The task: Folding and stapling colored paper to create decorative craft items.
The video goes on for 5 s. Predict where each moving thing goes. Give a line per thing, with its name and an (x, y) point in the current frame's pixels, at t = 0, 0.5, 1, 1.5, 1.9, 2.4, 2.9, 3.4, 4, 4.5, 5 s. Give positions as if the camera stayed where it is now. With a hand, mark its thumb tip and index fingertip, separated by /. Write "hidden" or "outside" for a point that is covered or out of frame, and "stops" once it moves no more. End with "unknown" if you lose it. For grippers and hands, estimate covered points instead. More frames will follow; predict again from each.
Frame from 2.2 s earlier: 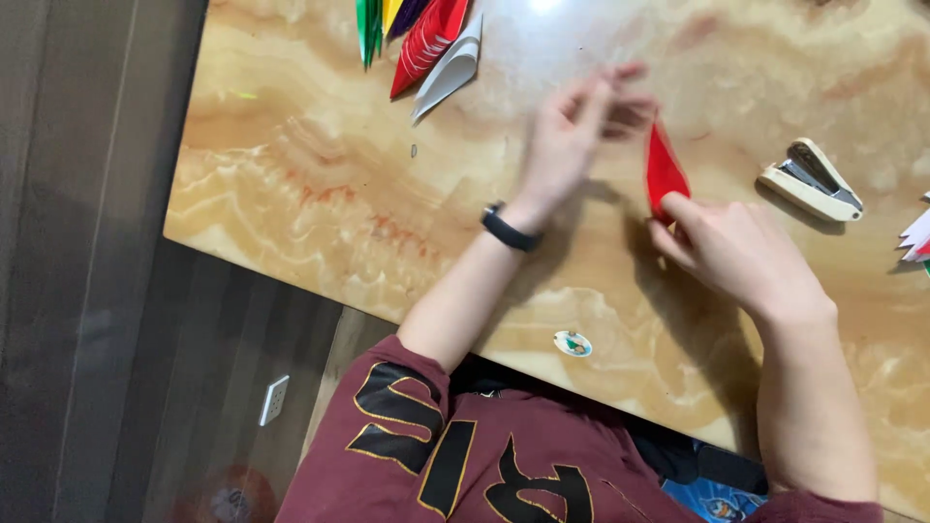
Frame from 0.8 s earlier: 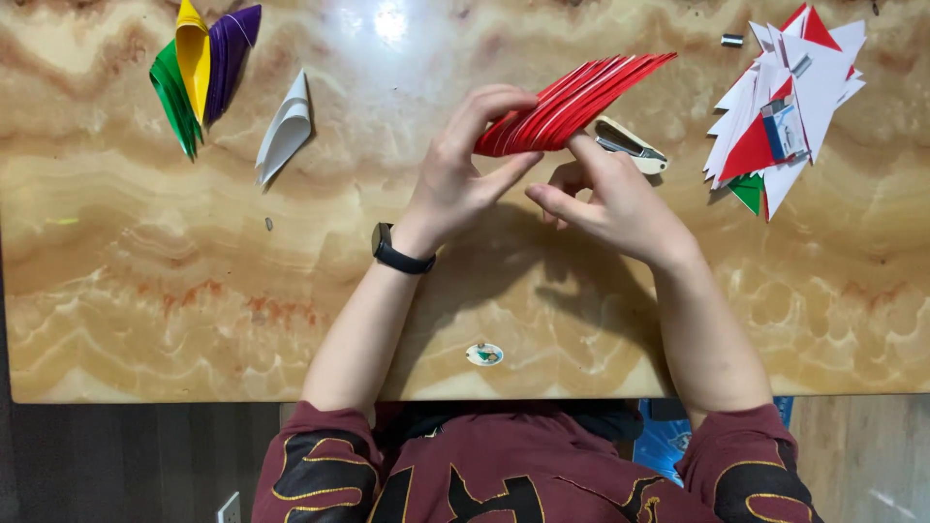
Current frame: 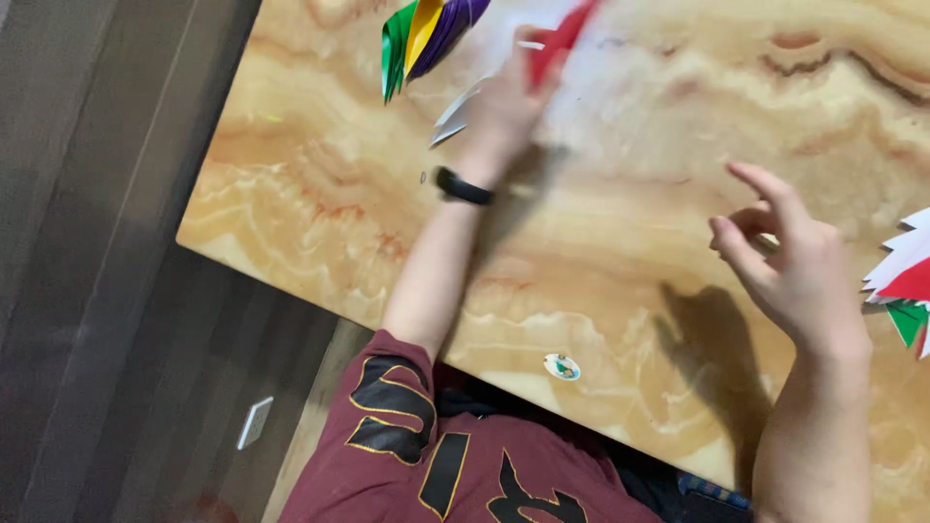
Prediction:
stack of nested red paper cones: (558, 44) (470, 46) (454, 48) stops
white paper triangle: outside outside outside outside outside outside (710, 161) (713, 159) (706, 159) (677, 183) outside
red paper triangle with white back: hidden hidden hidden hidden hidden hidden hidden hidden (696, 127) (655, 123) (632, 99)
left hand: (562, 66)/(546, 41) (480, 50)/(453, 26) (654, 174)/(661, 167) (663, 171)/(673, 168) (665, 172)/(675, 169) (665, 173)/(669, 169) (680, 169)/(702, 167) (673, 178)/(696, 166) (666, 181)/(682, 170) (662, 159)/(655, 126) (635, 129)/(634, 103)
right hand: (718, 230)/(737, 168) (709, 230)/(710, 187) (866, 212)/(869, 192) outside outside outside (751, 169)/(763, 146) (750, 174)/(763, 143) (747, 175)/(760, 143) (690, 178)/(723, 137) outside

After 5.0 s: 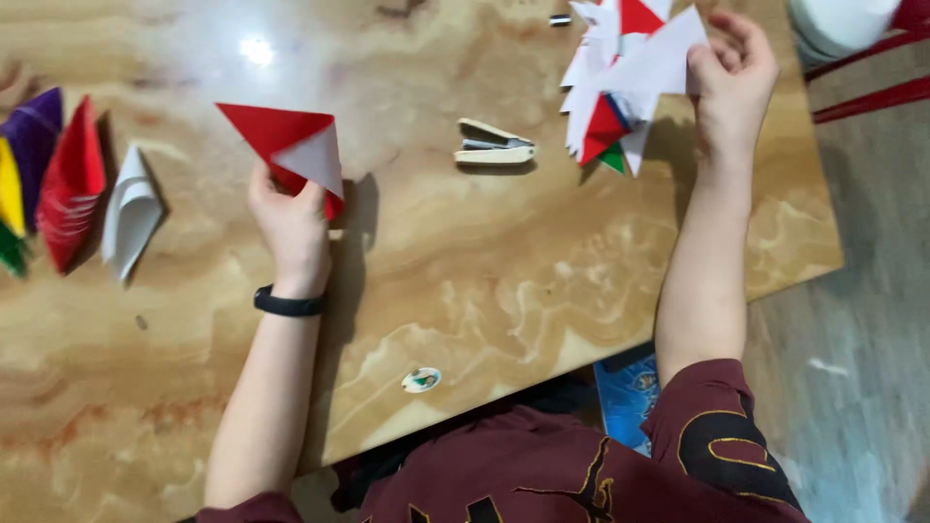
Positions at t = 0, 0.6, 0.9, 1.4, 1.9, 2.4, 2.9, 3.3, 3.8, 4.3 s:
white paper triangle: (661, 61) (655, 111) stops
red paper triangle with white back: (295, 142) (380, 231) (372, 225) (382, 230) (358, 229) (365, 218) (418, 224) (421, 233) (425, 234) (428, 222)
left hand: (320, 166)/(303, 143) (381, 258)/(383, 239) (368, 261)/(370, 249) (381, 262)/(370, 245) (355, 250)/(329, 215) (383, 172)/(314, 104) (430, 213)/(414, 194) (425, 215)/(423, 204) (424, 216)/(423, 211) (424, 216)/(422, 211)
right hand: (693, 57)/(708, 19) (537, 163)/(521, 142) (417, 295)/(384, 251) (407, 223)/(407, 185) (400, 230)/(392, 222) (432, 179)/(413, 146) (462, 157)/(460, 144) (459, 163)/(464, 164) (463, 160)/(456, 160) (465, 155)/(457, 153)

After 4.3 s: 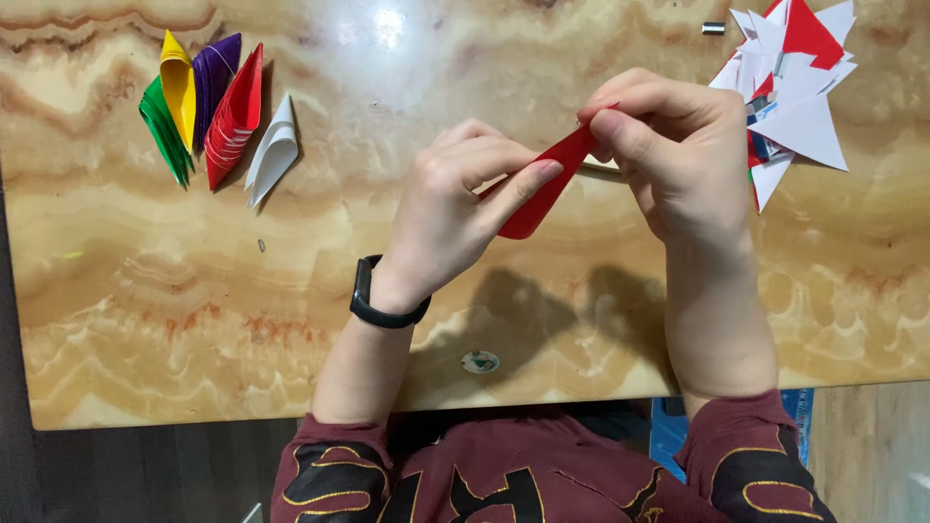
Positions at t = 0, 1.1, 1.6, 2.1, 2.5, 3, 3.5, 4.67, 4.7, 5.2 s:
red paper triangle with white back: (549, 183) (550, 187) (549, 168) (529, 203) (487, 184) (474, 164) (519, 147) (506, 229) (505, 230) (508, 236)
left hand: (550, 175)/(548, 170) (552, 185)/(550, 177) (543, 173)/(546, 162) (551, 169)/(531, 122) (468, 115)/(470, 112) (445, 102)/(449, 102) (515, 135)/(526, 125) (494, 243)/(489, 240) (493, 241)/(489, 238) (489, 237)/(485, 232)
right hand: (602, 124)/(596, 119) (614, 121)/(604, 115) (602, 126)/(591, 99) (558, 171)/(556, 164) (533, 187)/(534, 181) (523, 174)/(521, 156) (566, 138)/(560, 143) (529, 232)/(527, 227) (529, 230)/(527, 225) (527, 227)/(524, 220)

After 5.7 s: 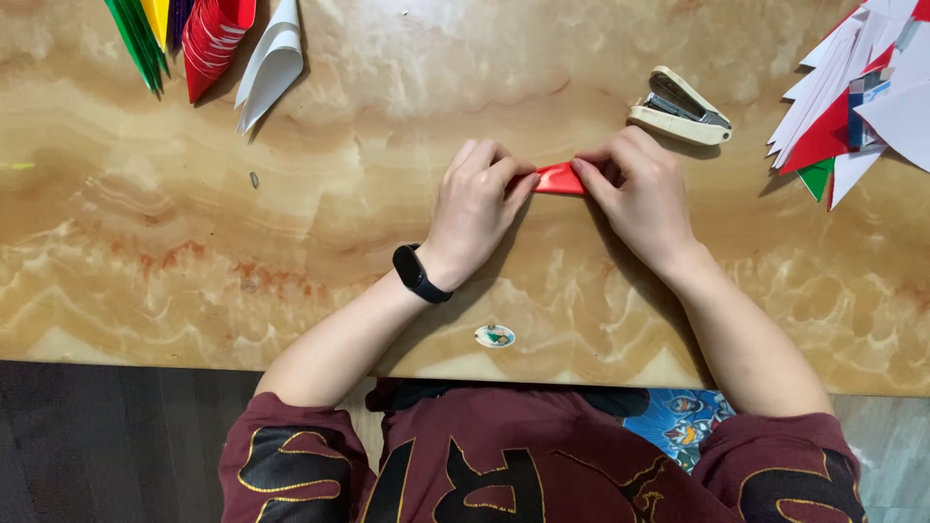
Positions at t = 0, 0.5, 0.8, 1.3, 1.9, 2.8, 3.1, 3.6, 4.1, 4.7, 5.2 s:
red paper triangle with white back: (558, 179) (570, 167) (567, 170) (565, 173) (555, 175) (560, 171) (554, 170) (558, 172) (573, 168) (560, 169) (565, 166)
left hand: (536, 176)/(532, 176) (538, 177)/(533, 175) (536, 175)/(533, 173) (535, 176)/(531, 176) (547, 246)/(545, 188) (550, 239)/(555, 179) (550, 229)/(547, 174) (545, 232)/(549, 172) (562, 229)/(571, 167) (534, 224)/(537, 167) (556, 239)/(556, 176)
right hand: (578, 164)/(582, 158) (553, 204)/(551, 179) (567, 218)/(560, 181) (567, 219)/(560, 180) (565, 222)/(556, 183) (572, 225)/(559, 184) (571, 225)/(555, 182) (589, 221)/(572, 183) (604, 224)/(586, 187) (602, 225)/(592, 189) (596, 222)/(596, 183)

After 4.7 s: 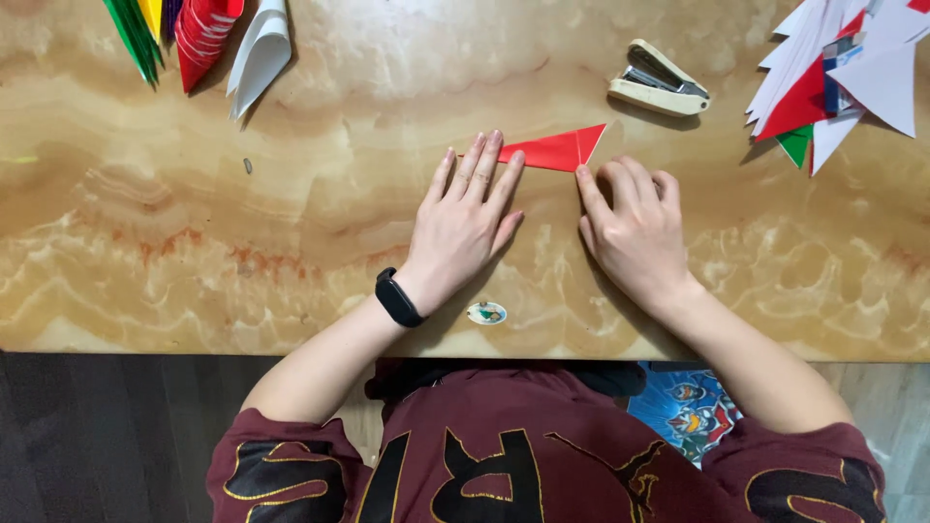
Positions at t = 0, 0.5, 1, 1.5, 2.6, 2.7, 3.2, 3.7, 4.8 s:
red paper triangle with white back: (545, 151) (550, 148) (548, 147) (562, 111) outside outside outside (567, 25) (602, 68)
left hand: (522, 208)/(522, 150) (544, 221)/(540, 158) (472, 178)/(448, 135) (543, 154)/(538, 128) (590, 9)/(557, 5) (604, 22)/(573, 11) (600, 15)/(565, 5) outside (563, 50)/(559, 32)
right hand: (590, 206)/(578, 170) (583, 203)/(581, 164) (586, 201)/(577, 167) (579, 173)/(591, 121) outside outside outside (594, 15)/outside (607, 72)/(635, 54)

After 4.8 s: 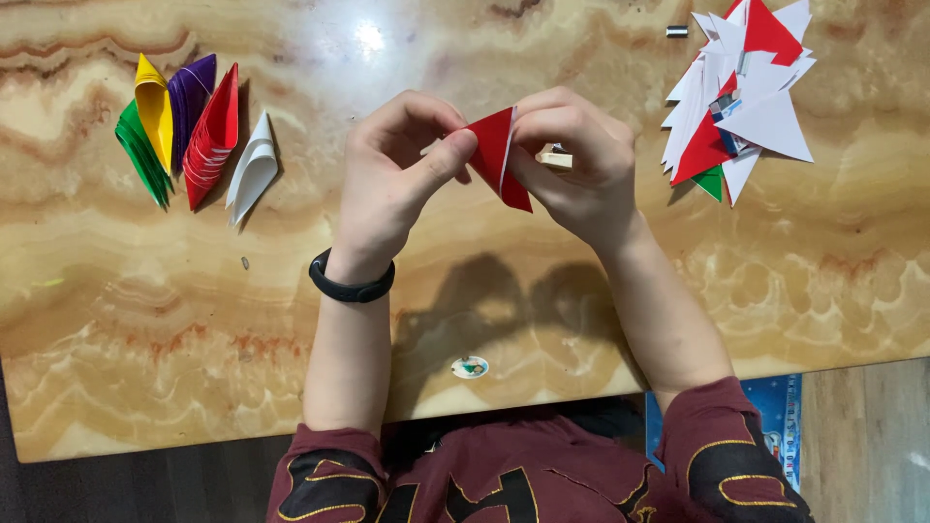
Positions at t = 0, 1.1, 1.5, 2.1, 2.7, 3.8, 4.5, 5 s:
red paper triangle with white back: (496, 153) (525, 122) (531, 113) (546, 88) (560, 84) (546, 92) (549, 101) (535, 107)
left hand: (466, 145)/(461, 136) (505, 154)/(495, 140) (479, 150)/(473, 140) (517, 157)/(501, 128) (513, 149)/(503, 122) (497, 143)/(488, 101) (486, 167)/(510, 118) (516, 186)/(509, 178)
right hand: (504, 155)/(511, 141) (539, 126)/(528, 135) (531, 152)/(528, 138) (550, 127)/(543, 123) (541, 121)/(533, 130) (542, 132)/(539, 122) (557, 133)/(551, 118) (547, 152)/(532, 139)

